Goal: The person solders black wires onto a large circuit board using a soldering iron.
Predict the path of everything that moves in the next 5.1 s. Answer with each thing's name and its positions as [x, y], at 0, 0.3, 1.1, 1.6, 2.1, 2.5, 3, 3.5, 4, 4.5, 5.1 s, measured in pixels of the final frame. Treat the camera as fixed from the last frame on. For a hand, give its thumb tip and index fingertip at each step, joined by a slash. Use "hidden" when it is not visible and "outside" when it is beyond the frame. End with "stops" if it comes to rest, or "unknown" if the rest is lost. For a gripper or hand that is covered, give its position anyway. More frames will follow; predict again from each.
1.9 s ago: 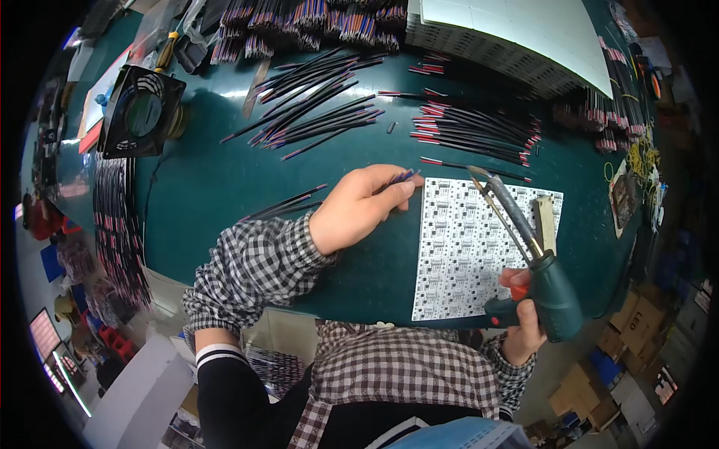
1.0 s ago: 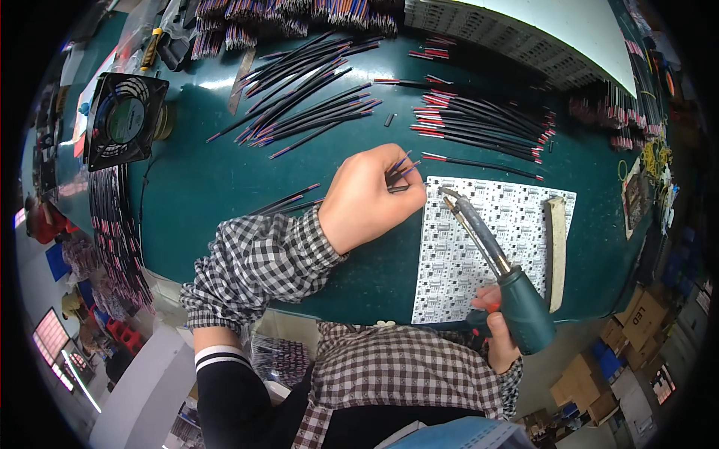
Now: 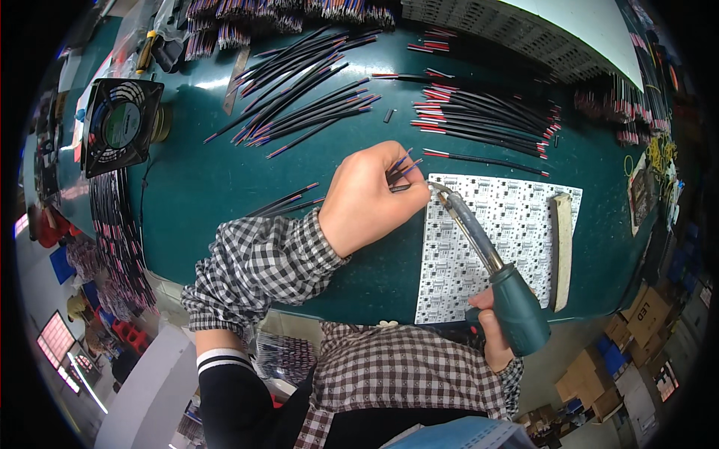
green soldering gun: [504, 278] [501, 278] [507, 279] [501, 279] [530, 274] [517, 273] [508, 273] [504, 274] [514, 277] [530, 289] [507, 297]
bunch of black wires: [398, 173] [398, 173] [398, 173] [397, 174] [399, 180] [396, 181] [397, 175] [397, 174] [396, 174] [389, 205] [395, 192]
right hand: [466, 316]/[492, 278] [465, 314]/[491, 279] [470, 318]/[489, 286] [466, 318]/[487, 285] [505, 314]/[500, 279] [487, 312]/[493, 286] [469, 315]/[491, 280] [465, 312]/[488, 279] [475, 316]/[496, 274] [505, 323]/[502, 289] [469, 333]/[488, 299]

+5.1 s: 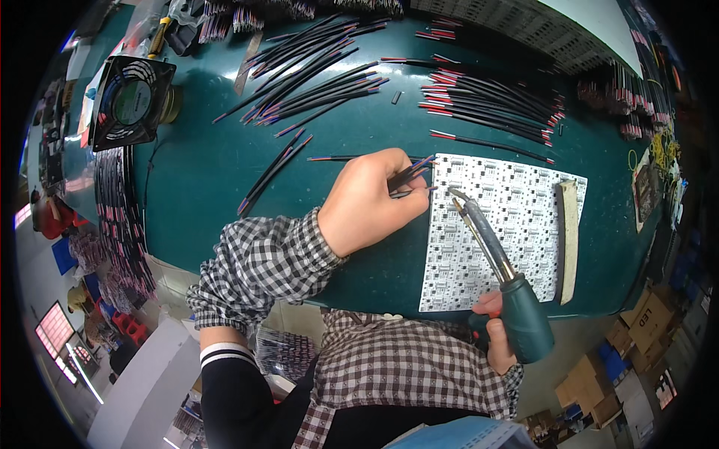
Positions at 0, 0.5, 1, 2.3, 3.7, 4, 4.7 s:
left hand: [416, 194]/[407, 190] [418, 196]/[404, 189] [419, 194]/[405, 190] [419, 190]/[417, 169] [417, 189]/[425, 154] [416, 188]/[427, 154] [420, 200]/[412, 193]
right hand: [474, 325]/[494, 289] [472, 319]/[493, 285] [468, 320]/[489, 286] [480, 319]/[497, 282] [467, 316]/[490, 280] [474, 318]/[501, 278] [501, 326]/[505, 289]

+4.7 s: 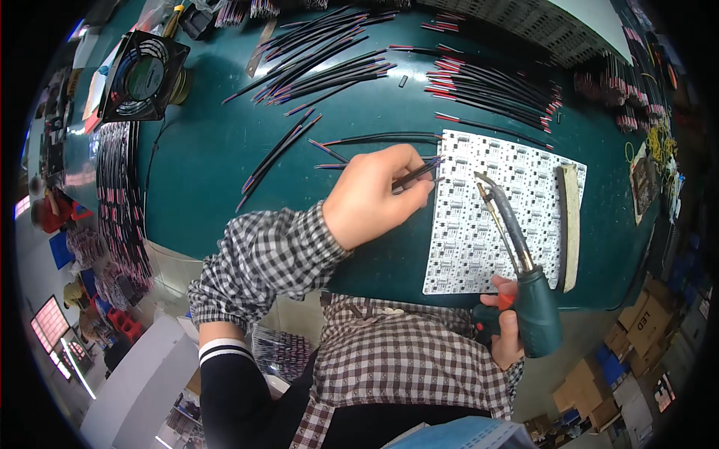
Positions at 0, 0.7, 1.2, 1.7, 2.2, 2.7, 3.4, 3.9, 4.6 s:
green soldering gun: [531, 280] [509, 285] [502, 282] [515, 288] [517, 281] [508, 280] [509, 285] [522, 287] [510, 298]
bunch of black wires: [407, 178] [407, 173] [407, 174] [408, 175] [413, 189] [414, 181] [413, 180] [422, 176] [405, 193]
left hand: [423, 187]/[415, 181] [419, 192]/[413, 190] [419, 192]/[411, 191] [419, 193]/[411, 192] [423, 192]/[429, 150] [421, 189]/[427, 146] [422, 188]/[426, 149] [410, 181]/[411, 176] [423, 204]/[411, 196]
right hand: [507, 316]/[509, 280] [470, 320]/[495, 280] [465, 317]/[489, 281] [473, 319]/[499, 282] [479, 317]/[503, 277] [469, 317]/[495, 277] [465, 317]/[489, 282] [481, 326]/[509, 282] [472, 332]/[487, 300]

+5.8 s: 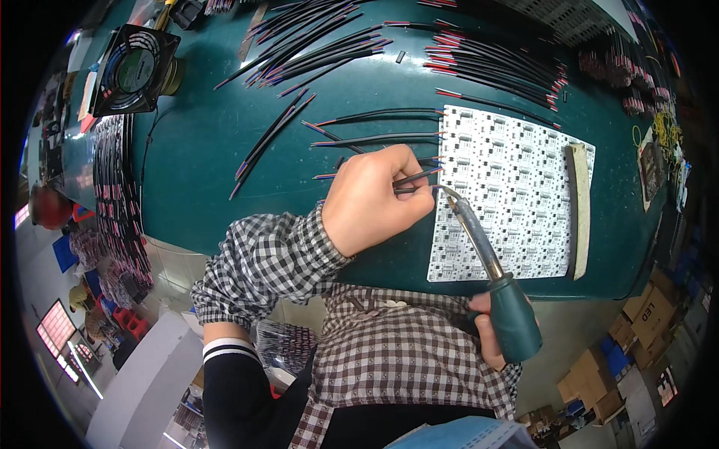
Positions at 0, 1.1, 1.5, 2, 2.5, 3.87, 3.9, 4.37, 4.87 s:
green soldering gun: [502, 287] [511, 286] [509, 284] [516, 289] [514, 288] [518, 284] [518, 284] [525, 280] [516, 284]
left hand: [424, 193]/[410, 186] [425, 193]/[416, 185] [423, 195]/[416, 187] [427, 194]/[416, 187] [431, 190]/[420, 181] [429, 184]/[414, 173] [429, 184]/[415, 172] [415, 212]/[430, 203] [420, 196]/[414, 191]
right hand: [466, 320]/[483, 293] [473, 321]/[493, 283] [471, 318]/[495, 279] [476, 320]/[492, 291] [479, 321]/[487, 300] [481, 317]/[492, 295] [481, 318]/[493, 294] [492, 319]/[506, 279] [486, 318]/[502, 280]

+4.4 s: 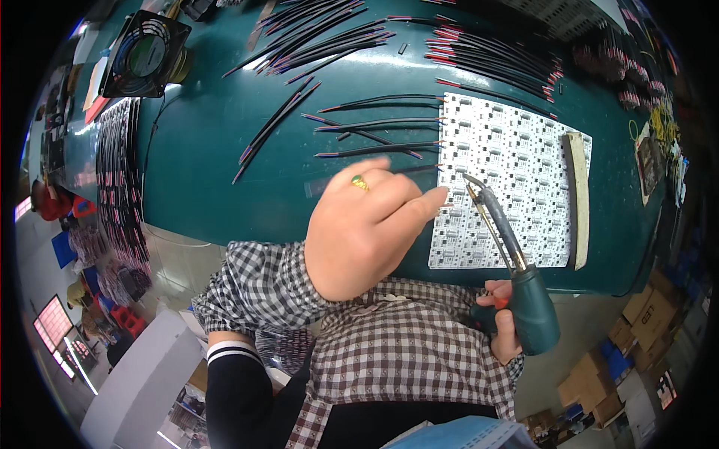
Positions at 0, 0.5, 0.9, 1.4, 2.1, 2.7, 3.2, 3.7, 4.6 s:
green soldering gun: [525, 280] [516, 284] [508, 286] [508, 287] [503, 286] [517, 288] [514, 288] [509, 284] [517, 287]
bunch of black wires: [413, 182] [409, 193] [409, 194] [410, 192] [412, 190] [422, 196] stops
left hand: [416, 209]/[431, 200] [421, 196]/[415, 190] [422, 198]/[416, 193] unknown
right hand: [492, 318]/[506, 279] [486, 317]/[502, 280] [471, 321]/[490, 286] [471, 317]/[488, 286] [464, 320]/[486, 287] [479, 324]/[497, 287] [483, 320]/[491, 293] [475, 317]/[490, 288] [480, 321]/[494, 288]

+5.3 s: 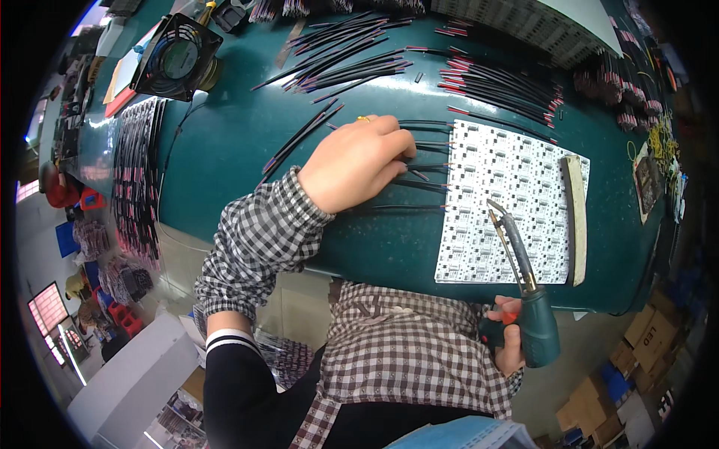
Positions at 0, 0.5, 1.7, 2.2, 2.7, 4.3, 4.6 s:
green soldering gun: [534, 299] [537, 296] [537, 293] [542, 296] [520, 312] [499, 313] [501, 314]
small bunch of black wires: [299, 136] [299, 136] [303, 118] [248, 142] [422, 215] [424, 207] hidden
left hand: [400, 168]/[404, 153] [389, 168]/[392, 153] [297, 129]/[299, 108] [270, 139]/[283, 122] [434, 231]/[424, 229] [430, 228]/[425, 225] unknown
right hand: [510, 328]/[507, 300] [514, 326]/[513, 297] [516, 326]/[517, 297] [516, 327]/[519, 297] [490, 341]/[504, 306] [463, 339]/[485, 311] [464, 342]/[484, 311]

